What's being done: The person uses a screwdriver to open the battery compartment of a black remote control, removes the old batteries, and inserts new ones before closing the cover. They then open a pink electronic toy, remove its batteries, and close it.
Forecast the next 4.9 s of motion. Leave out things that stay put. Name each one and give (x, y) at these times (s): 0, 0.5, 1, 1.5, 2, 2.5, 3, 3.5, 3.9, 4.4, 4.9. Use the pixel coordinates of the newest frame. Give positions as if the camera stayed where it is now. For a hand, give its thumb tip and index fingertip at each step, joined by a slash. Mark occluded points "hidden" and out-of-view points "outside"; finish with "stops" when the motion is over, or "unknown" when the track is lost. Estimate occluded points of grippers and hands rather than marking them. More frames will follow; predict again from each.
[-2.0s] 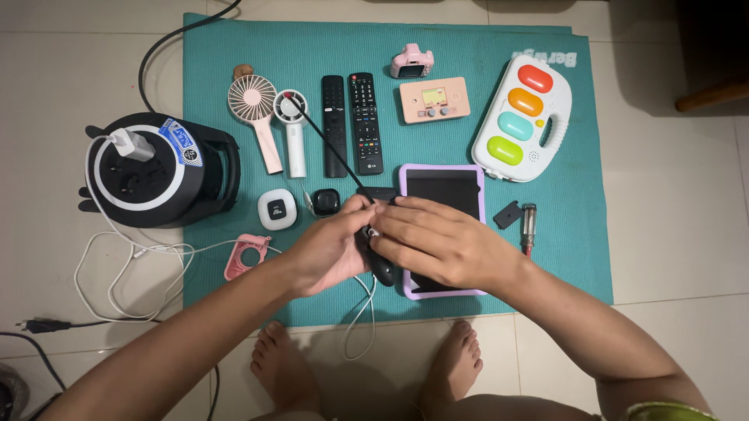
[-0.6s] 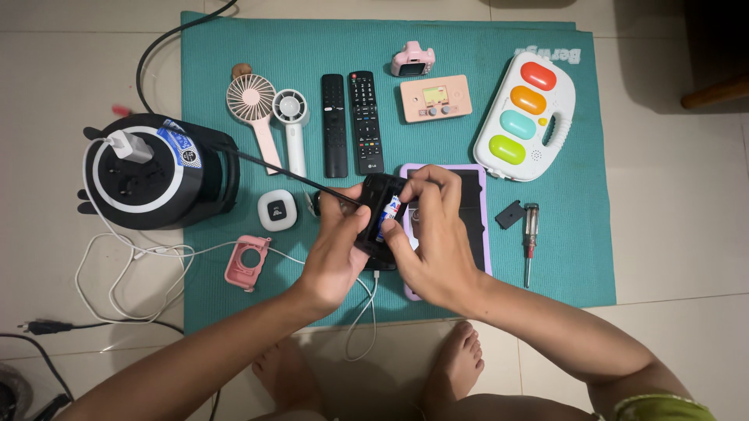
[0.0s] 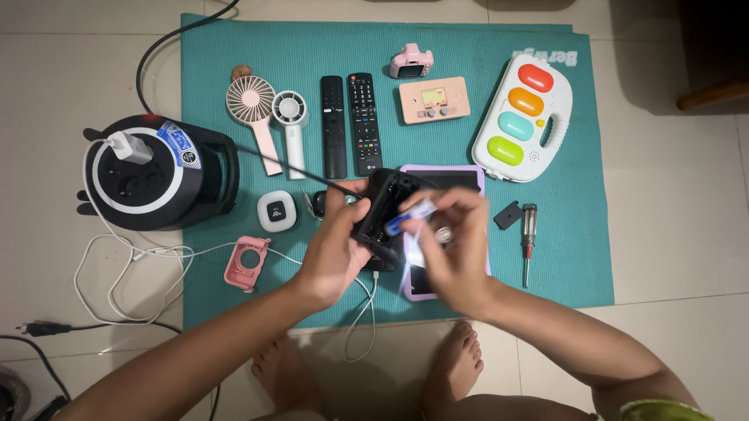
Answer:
black RC controller with antenna: (385, 215) (389, 208) (394, 226) (386, 201) (385, 203) (372, 236) (370, 223) (377, 225) (378, 224) (382, 224) (384, 231)
blue and white AA battery: (410, 215) (442, 233) (429, 266) hidden hidden hidden (424, 218) (392, 225) (383, 224) (391, 222) (396, 228)
blue and white AA battery: (442, 235) (439, 231) (436, 228) (434, 226) (438, 224) (411, 266) (423, 250) (437, 233) (439, 219) (441, 199) (409, 247)
left hand: (360, 202)/(368, 187) (377, 203)/(382, 193) (384, 219)/(402, 197) (359, 199)/(371, 174) (360, 203)/(377, 179) (380, 228)/(381, 199) (352, 228)/(374, 186) (363, 241)/(381, 185) (357, 239)/(383, 173) (364, 230)/(385, 178) (366, 212)/(391, 188)
right hand: (408, 220)/(439, 197) (427, 199)/(415, 208) (398, 244)/(380, 257) (407, 218)/(410, 200) (412, 224)/(402, 203) (387, 281)/(397, 236) (436, 210)/(423, 200) (400, 231)/(416, 211) (392, 236)/(393, 212) (445, 203)/(446, 181) (382, 256)/(372, 241)

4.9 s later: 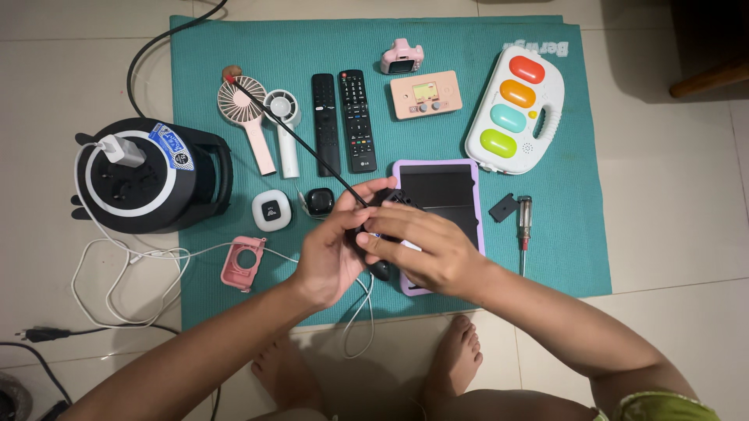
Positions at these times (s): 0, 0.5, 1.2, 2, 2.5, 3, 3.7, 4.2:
blue and white AA battery: (391, 225) (397, 230) (384, 242) (382, 229) (386, 233) hidden hidden hidden
blue and white AA battery: (404, 243) (390, 221) (379, 228) (375, 217) (369, 225) hidden hidden hidden
black battery cover: (503, 208) (503, 208) (497, 205) (444, 164) (396, 202) (386, 222) (379, 226) (378, 218)
left hand: (360, 209)/(386, 184) (366, 210)/(390, 193) (387, 234)/(389, 205) (358, 199)/(371, 204) (354, 194)/(380, 201) (353, 205)/(372, 198) (380, 224)/(375, 202) (348, 197)/(374, 189)
right hand: (378, 253)/(367, 239) (373, 248)/(382, 210) (492, 200)/(516, 192) (451, 169)/(448, 150) (420, 192)/(422, 178) (409, 219)/(416, 205) (407, 221)/(410, 197) (415, 224)/(423, 207)

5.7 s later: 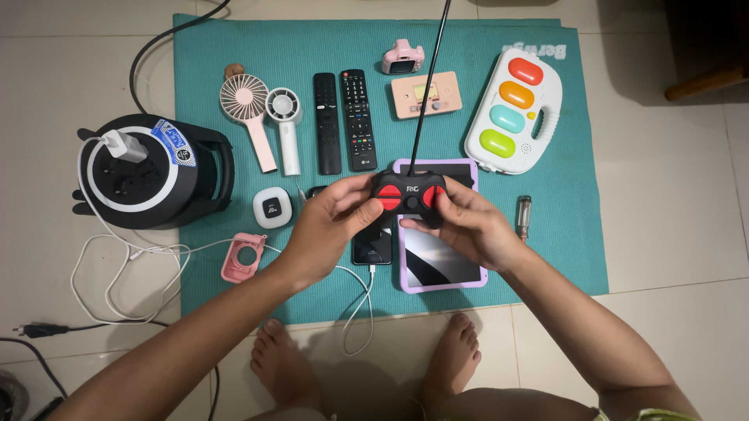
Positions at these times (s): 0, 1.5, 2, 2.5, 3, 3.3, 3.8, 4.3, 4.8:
black RC controller with antenna: (410, 196) (369, 220) (372, 221) (376, 226) (370, 219) (367, 214) (370, 206) (376, 207) (378, 207)
blue and white AA battery: hidden hidden hidden hidden (373, 222) (371, 216) (372, 208) (381, 209) (382, 207)
blue and white AA battery: hidden hidden hidden hidden (360, 216) (360, 209) (362, 199) (372, 201) (373, 202)
black battery cover: hidden (373, 222) (375, 223) (379, 230) (415, 190) (419, 186) (467, 201) hidden hidden
left hand: (377, 205)/(382, 180) (326, 174)/(385, 170) (328, 177)/(384, 173) (334, 183)/(391, 181) (346, 176)/(387, 177) (347, 193)/(370, 188) (349, 184)/(376, 182) (358, 191)/(379, 177) (361, 198)/(372, 179)
right hand: (442, 194)/(409, 180) (403, 229)/(403, 196) (401, 232)/(404, 199) (405, 234)/(412, 208) (436, 194)/(455, 183) (447, 182)/(455, 177) (482, 182)/(461, 188) (392, 227)/(406, 188) (397, 218)/(403, 187)

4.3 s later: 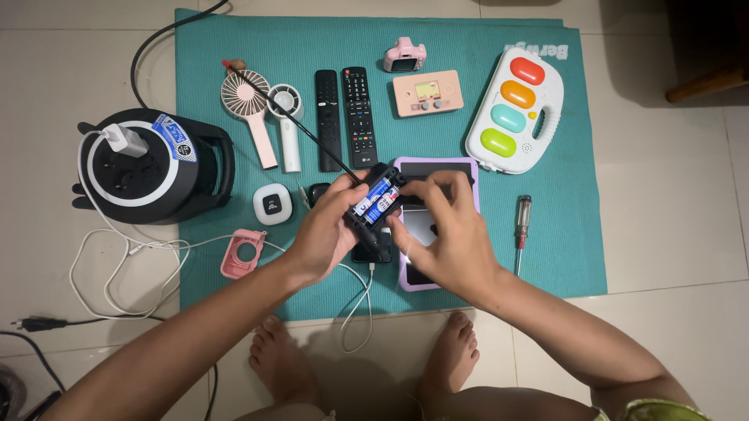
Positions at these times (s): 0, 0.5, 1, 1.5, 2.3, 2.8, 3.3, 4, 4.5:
black RC controller with antenna: (377, 203) (379, 204) (383, 209) (383, 208) (380, 215) (390, 210) (387, 211) (380, 220) (381, 210)
blue and white AA battery: (382, 206) (382, 204) (391, 208) (435, 200) (399, 213) (399, 236) (411, 240) (438, 220) (436, 215)
blue and white AA battery: (372, 198) (373, 199) (379, 203) (377, 199) (384, 217) (389, 204) (380, 209) (410, 207) (405, 199)
left hand: (359, 187)/(380, 174) (361, 194)/(373, 176) (367, 198)/(379, 177) (361, 194)/(382, 178) (370, 211)/(381, 190) (368, 208)/(380, 186) (362, 203)/(380, 186) (360, 200)/(384, 188) (358, 195)/(378, 177)
right hand: (392, 224)/(407, 185) (397, 215)/(404, 184) (396, 212)/(413, 188) (429, 199)/(437, 185) (379, 240)/(382, 178) (377, 237)/(370, 206) (378, 245)/(383, 218) (405, 214)/(408, 194) (402, 205)/(410, 179)

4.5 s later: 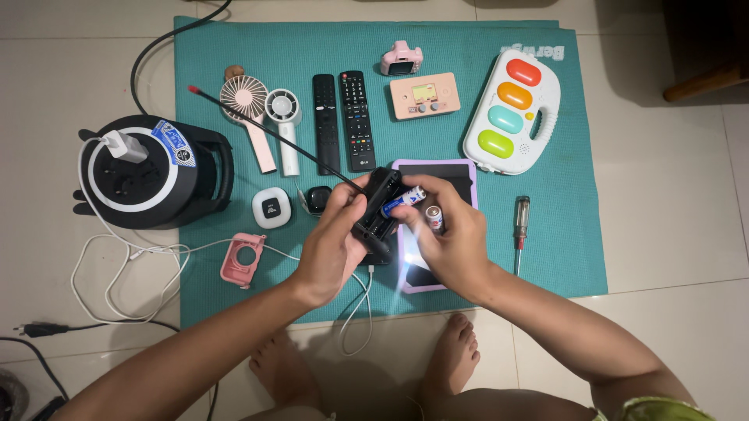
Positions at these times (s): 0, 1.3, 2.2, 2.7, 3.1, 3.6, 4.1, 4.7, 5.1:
black RC controller with antenna: (379, 213) (386, 210) (393, 220) (391, 218) (390, 218) (391, 222) (379, 216) (341, 213) (315, 221)
blue and white AA battery: (434, 218) (454, 210) (394, 213) (385, 208) (389, 208) (393, 207) hidden hidden hidden
blue and white AA battery: (403, 201) (388, 208) (392, 213) (395, 217) hidden hidden hidden hidden hidden
black battery cover: hidden (474, 251) (477, 223) (479, 208) (403, 224) (395, 228) (378, 212) (339, 208) (310, 217)
left hand: (356, 198)/(376, 180) (359, 196)/(374, 181) (373, 216)/(388, 193) (371, 214)/(384, 192) (363, 209)/(390, 190) (369, 215)/(389, 192) (391, 215)/(385, 190) (344, 209)/(341, 196) (314, 213)/(314, 207)
right hand: (400, 208)/(408, 182) (463, 192)/(436, 191) (388, 235)/(404, 217) (485, 199)/(470, 176) (424, 202)/(431, 193) (414, 208)/(422, 192) (408, 206)/(411, 192) (374, 189)/(361, 182) (356, 245)/(354, 236)

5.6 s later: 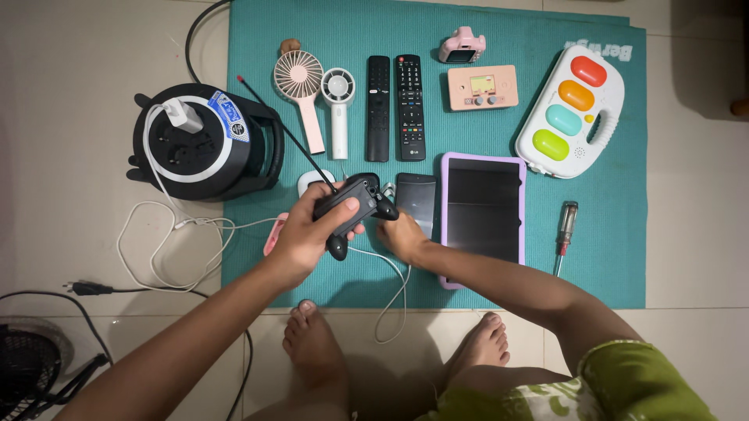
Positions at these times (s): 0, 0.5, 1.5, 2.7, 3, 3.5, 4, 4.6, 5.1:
black RC controller with antenna: (353, 209) (383, 229) (428, 238) (427, 236) (430, 237) (434, 237) (431, 238) (425, 217) (424, 209)
black battery cover: (348, 206) (379, 224) (426, 234) (425, 233) (427, 234) (431, 236) (429, 238) hidden hidden
left hand: (350, 203)/(350, 196) (385, 221)/(383, 207) (439, 235)/(431, 223) (438, 232)/(428, 219) (432, 224)/(432, 213) (424, 219)/(435, 211) (413, 214)/(431, 212) (414, 243)/(423, 198) (420, 241)/(441, 210)
right hand: (381, 232)/(383, 230) (437, 191)/(439, 187) (473, 235)/(469, 224) (524, 189)/(524, 192) (515, 198)/(515, 202) (493, 198)/(488, 200) (476, 208)/(468, 210) (439, 198)/(411, 209) (440, 190)/(400, 188)

